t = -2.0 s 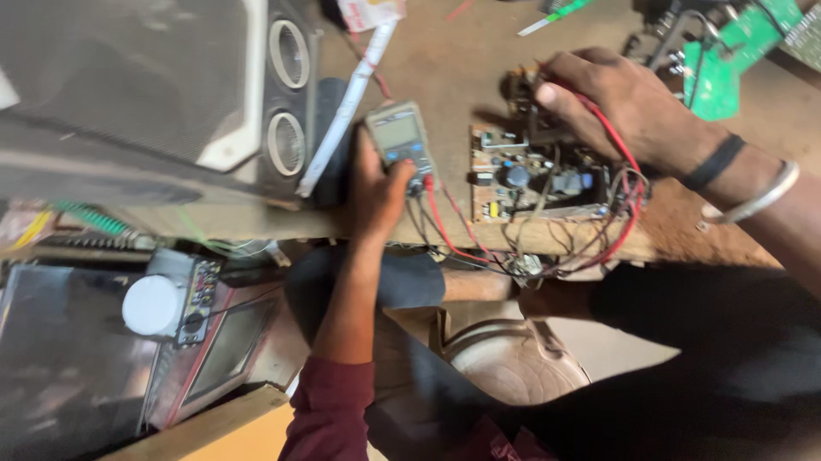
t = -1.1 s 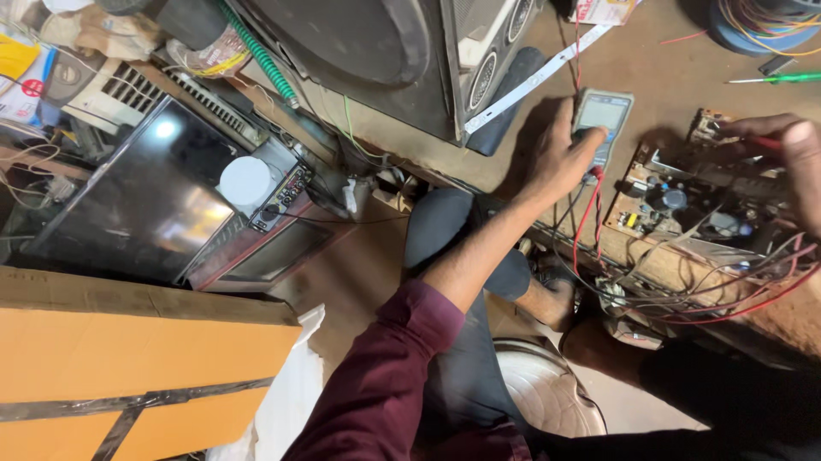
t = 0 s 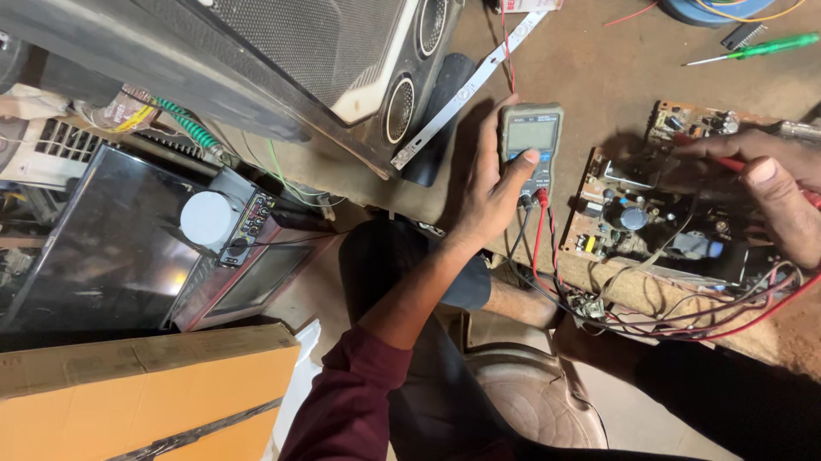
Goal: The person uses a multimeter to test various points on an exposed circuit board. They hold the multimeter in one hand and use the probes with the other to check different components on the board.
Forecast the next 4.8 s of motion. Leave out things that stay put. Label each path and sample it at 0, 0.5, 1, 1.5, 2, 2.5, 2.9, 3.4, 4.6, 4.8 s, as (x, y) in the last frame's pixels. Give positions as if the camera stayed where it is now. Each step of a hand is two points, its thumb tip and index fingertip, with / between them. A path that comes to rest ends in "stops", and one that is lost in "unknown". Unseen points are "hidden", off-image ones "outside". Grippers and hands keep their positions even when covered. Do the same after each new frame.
red multimeter test probe: (729, 163) (722, 160) (726, 153) (731, 157) (757, 132) (757, 133) (767, 152) (767, 120) (743, 154) (732, 158)
left hand: (533, 151)/(510, 100) (531, 150)/(514, 106) (534, 150)/(524, 119) (522, 163)/(514, 120) (518, 166)/(516, 118) (519, 166)/(523, 122) (522, 167)/(523, 117) (526, 169)/(521, 114) (525, 170)/(516, 108) (527, 169)/(515, 109)
right hand: (749, 162)/(682, 149) (758, 161)/(685, 152) (732, 152)/(668, 146) (760, 162)/(702, 149) (775, 146)/(717, 111) (780, 143)/(712, 118) (804, 156)/(721, 140) (778, 140)/(723, 115) (704, 163)/(690, 137) (694, 171)/(682, 149)

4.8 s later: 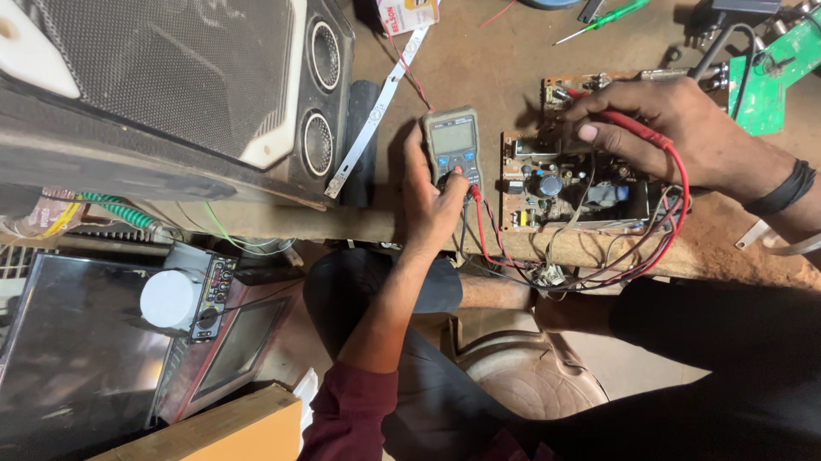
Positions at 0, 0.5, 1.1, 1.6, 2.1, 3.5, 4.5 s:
red multimeter test probe: (616, 118) (617, 134) (600, 146) (596, 147) (599, 164) (632, 94) (589, 121)
right hand: (589, 137)/(576, 120) (591, 150)/(577, 135) (574, 169)/(550, 152) (574, 171)/(551, 152) (577, 205)/(548, 157) (610, 110)/(603, 79) (573, 136)/(560, 124)

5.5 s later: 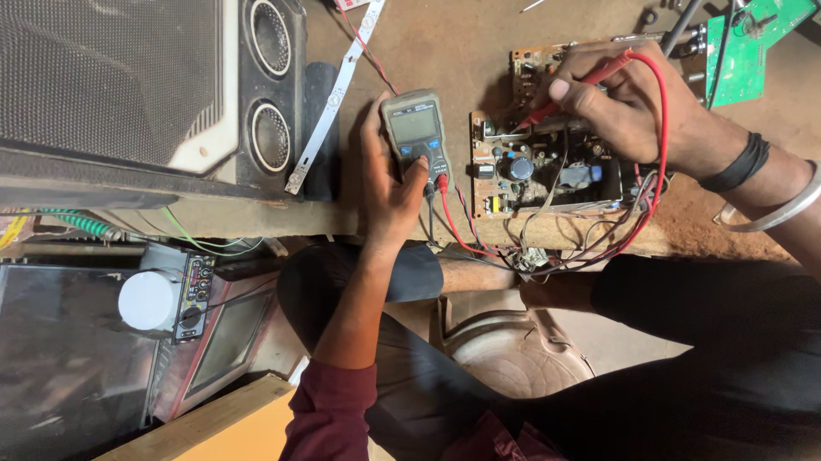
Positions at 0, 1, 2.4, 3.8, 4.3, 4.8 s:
red multimeter test probe: (577, 86) (556, 99) (503, 106) (552, 88) stops
right hand: (552, 90)/(571, 111) (538, 108)/(539, 107) (506, 160)/(501, 110) (530, 102)/(530, 86) stops

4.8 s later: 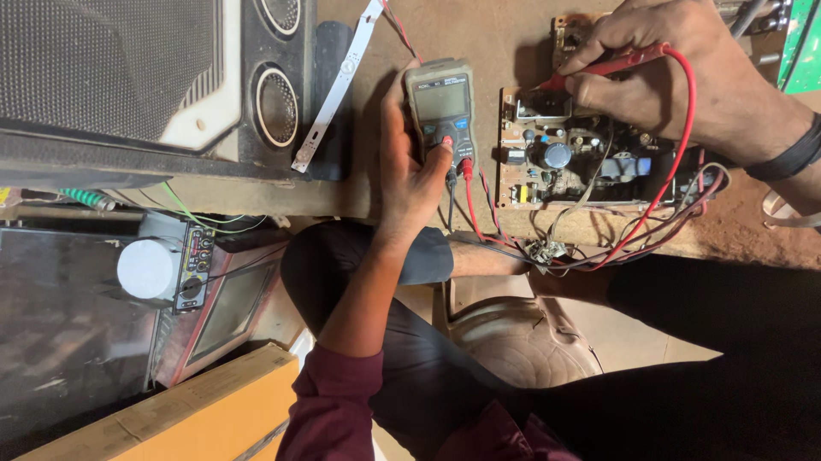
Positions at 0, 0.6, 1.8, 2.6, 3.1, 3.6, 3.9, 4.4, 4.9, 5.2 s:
grey digital multimeter: (441, 117) (440, 117) (438, 117) (442, 120) (440, 125) (440, 109) (421, 135) (432, 124) (440, 134) (439, 143)
red multimeter test probe: (602, 68) (601, 67) (630, 44) (643, 37) (640, 43) (663, 40) (620, 46) (639, 44) (604, 62) (611, 59)
left hand: (454, 131)/(412, 74) (453, 132)/(410, 73) (443, 141)/(414, 69) (447, 144)/(417, 72) (446, 148)/(417, 74) (454, 150)/(425, 81) (462, 135)/(432, 69) (447, 147)/(414, 83) (469, 142)/(440, 75) (479, 138)/(454, 67)
right hand: (579, 88)/(583, 69) (577, 85)/(573, 68) (590, 58)/(593, 52) (637, 21)/(621, 32) (620, 43)/(622, 44) (628, 78)/(640, 66) (605, 64)/(620, 62) (614, 67)/(634, 60) (586, 81)/(605, 76) (591, 83)/(612, 75)

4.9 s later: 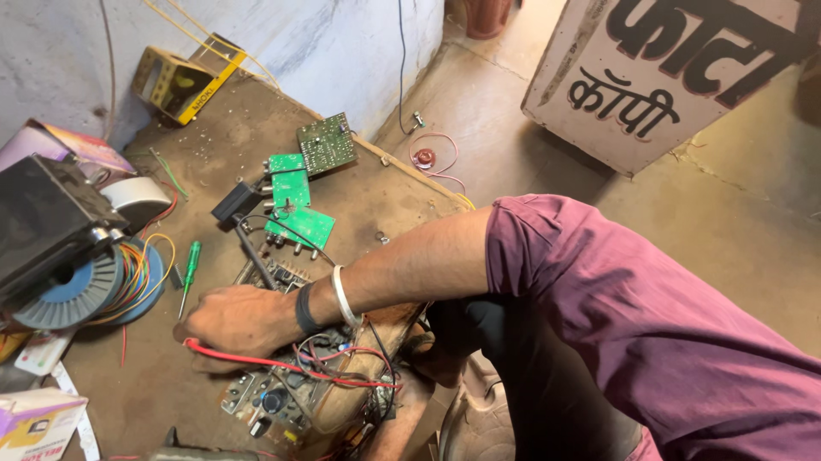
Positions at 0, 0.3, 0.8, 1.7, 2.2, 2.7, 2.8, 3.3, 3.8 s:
grey digital multimeter: (199, 455) outside outside outside outside outside outside outside outside
red multimeter test probe: (194, 344) (194, 340) (196, 326) stops
left hand: (221, 432)/(156, 435) (221, 423)/(155, 423) outside outside stops
right hand: (196, 362)/(209, 341) (199, 359)/(211, 337) (201, 345)/(202, 329) (184, 348)/(193, 339) (184, 345)/(197, 333) (171, 348)/(195, 336) (171, 349)/(194, 337) (174, 348)/(191, 332) (179, 348)/(188, 335)

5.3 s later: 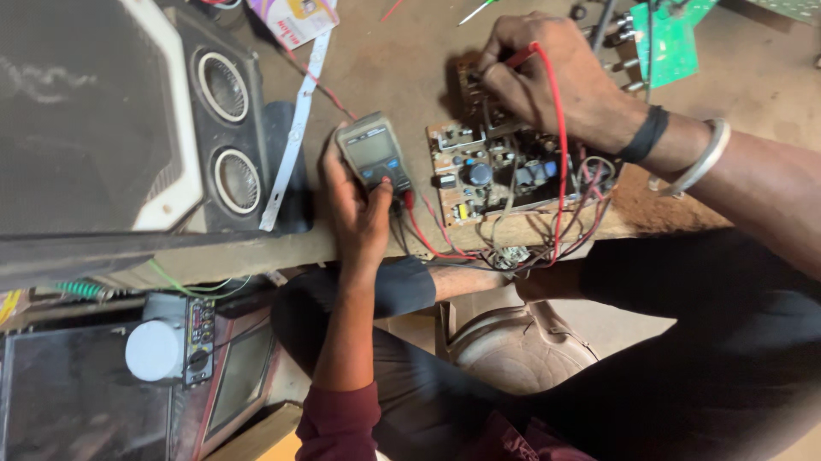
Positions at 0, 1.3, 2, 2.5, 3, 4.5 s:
red multimeter test probe: (513, 60) (513, 63) (516, 65) (517, 64) (517, 65) (505, 80)
right hand: (487, 70)/(494, 69) (484, 71)/(500, 75) (487, 70)/(501, 79) (492, 70)/(501, 80) (490, 70)/(501, 78) (468, 86)/(471, 83)

